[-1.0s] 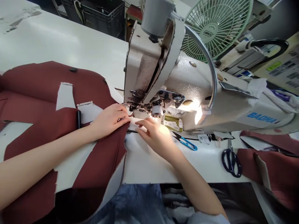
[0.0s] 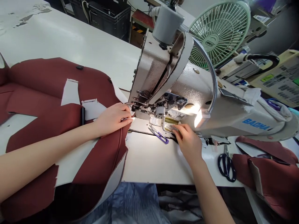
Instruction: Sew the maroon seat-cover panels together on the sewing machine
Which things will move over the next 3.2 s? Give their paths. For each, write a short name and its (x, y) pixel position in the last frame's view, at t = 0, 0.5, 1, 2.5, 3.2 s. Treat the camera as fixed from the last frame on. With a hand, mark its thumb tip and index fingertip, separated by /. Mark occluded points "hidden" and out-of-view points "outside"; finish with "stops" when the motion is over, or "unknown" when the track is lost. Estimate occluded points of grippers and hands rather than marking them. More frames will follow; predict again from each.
small white fabric label: hidden (172, 128) (132, 117) (135, 121) (134, 121)
right hand: (175, 130)/(173, 128) (174, 131)/(172, 128) (132, 117)/(133, 119) (136, 120)/(137, 124) (135, 122)/(136, 124)

